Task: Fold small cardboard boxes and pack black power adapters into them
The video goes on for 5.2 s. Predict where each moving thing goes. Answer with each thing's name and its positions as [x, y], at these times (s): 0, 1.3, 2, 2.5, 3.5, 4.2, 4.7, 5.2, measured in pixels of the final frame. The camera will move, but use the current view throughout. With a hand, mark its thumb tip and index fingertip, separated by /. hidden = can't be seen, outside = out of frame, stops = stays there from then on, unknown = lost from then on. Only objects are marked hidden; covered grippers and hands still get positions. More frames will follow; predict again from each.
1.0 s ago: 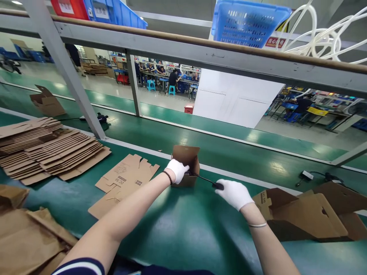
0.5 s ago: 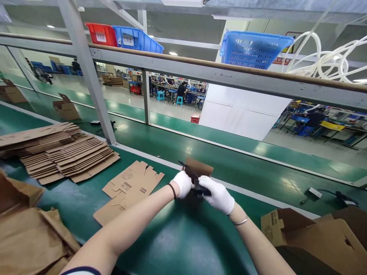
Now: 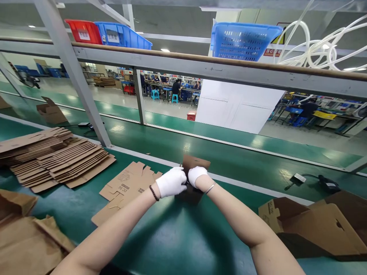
small brown cardboard box: [194, 180] [192, 180] [187, 150] stops
small brown cardboard box: [126, 191] [130, 195] [154, 181] [163, 164] [182, 198] [184, 188] [185, 189] [183, 174]
left hand: [183, 186]/[182, 185] [140, 162]/[133, 158] unknown

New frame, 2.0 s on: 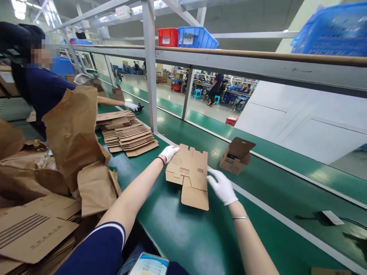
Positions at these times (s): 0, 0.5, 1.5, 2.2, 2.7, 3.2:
small brown cardboard box: [189, 174] [204, 161] [225, 204] [233, 195] [232, 197] [231, 181]
right hand: [209, 177]/[211, 169] [210, 196]/[211, 198] [248, 190]/[237, 182] [242, 199]/[239, 191] [246, 202]/[239, 202] [270, 187]/[260, 172]

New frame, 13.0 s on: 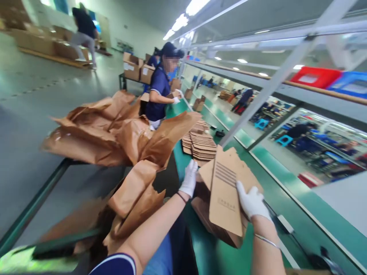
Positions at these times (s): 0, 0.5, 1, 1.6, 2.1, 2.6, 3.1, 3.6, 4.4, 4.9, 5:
small brown cardboard box: hidden [305, 255] [305, 255] [305, 255] [305, 255] [305, 255] [305, 255] [305, 255] [276, 239] outside outside
stack of flat cardboard box blanks: [225, 195] [222, 189] [225, 182] [237, 191] stops
black power adapter with cable: hidden [332, 238] [332, 238] [332, 238] outside outside hidden hidden outside outside outside
right hand: [236, 187]/[240, 185] [259, 199]/[245, 193] [277, 246]/[286, 237] [314, 236]/[305, 236] unknown

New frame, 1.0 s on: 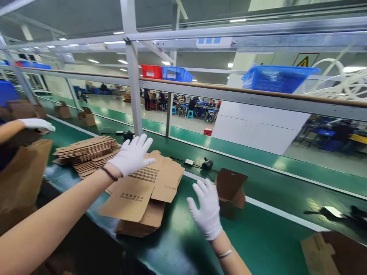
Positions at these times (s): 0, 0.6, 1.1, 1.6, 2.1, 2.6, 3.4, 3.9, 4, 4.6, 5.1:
small brown cardboard box: [231, 195] [231, 195] [231, 195] [231, 195] [231, 195] [231, 195] [196, 189] [215, 205] [216, 204] [220, 200] [219, 201]
stack of flat cardboard box blanks: [143, 189] [152, 188] stops
black power adapter with cable: [207, 164] [207, 164] [212, 172] [222, 185] [244, 215] [250, 241] [210, 188] [228, 205] [228, 206] [233, 213] [242, 219]
left hand: [154, 161]/[152, 142] [212, 216]/[208, 197] [241, 225]/[237, 210] [286, 220]/[287, 208] [233, 216]/[222, 205] [228, 243]/[223, 226] [201, 211]/[183, 186] [214, 224]/[201, 187] [215, 225]/[200, 187] [216, 221]/[221, 195] [216, 222]/[216, 220]
right hand: [191, 198]/[195, 186] [211, 167]/[210, 170] unknown

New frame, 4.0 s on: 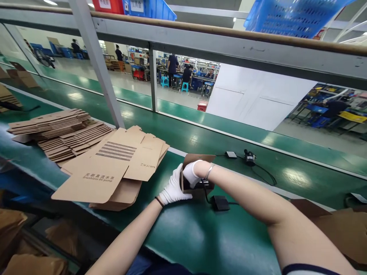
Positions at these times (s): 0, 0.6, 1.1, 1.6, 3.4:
small brown cardboard box: [197, 177] [200, 177] [202, 177] [202, 184] [210, 173]
black power adapter with cable: [200, 184] [200, 190] [207, 195] [206, 183] [206, 181]
left hand: [191, 196]/[180, 164] [190, 196]/[197, 172] [192, 195]/[192, 193] [190, 196]/[192, 190] [191, 184]/[196, 173]
right hand: [194, 187]/[190, 185] [217, 209]/[215, 197] [215, 211]/[207, 214] [205, 179]/[205, 173] unknown

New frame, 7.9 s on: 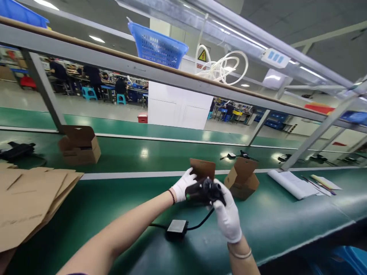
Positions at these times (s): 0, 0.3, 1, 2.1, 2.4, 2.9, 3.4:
black power adapter with cable: [204, 192] [169, 178] hidden [173, 186] [164, 183] [161, 183] [159, 184]
small brown cardboard box: [202, 177] [168, 179] [166, 180] [166, 182] [165, 183] [165, 178] [162, 177]
left hand: [198, 189]/[198, 189] [163, 193]/[164, 196] [163, 196]/[167, 187] [166, 203]/[167, 200] [166, 202]/[167, 197] [158, 194]/[157, 197] [39, 170]/[5, 171]
right hand: [213, 200]/[211, 181] [169, 175]/[166, 167] unknown

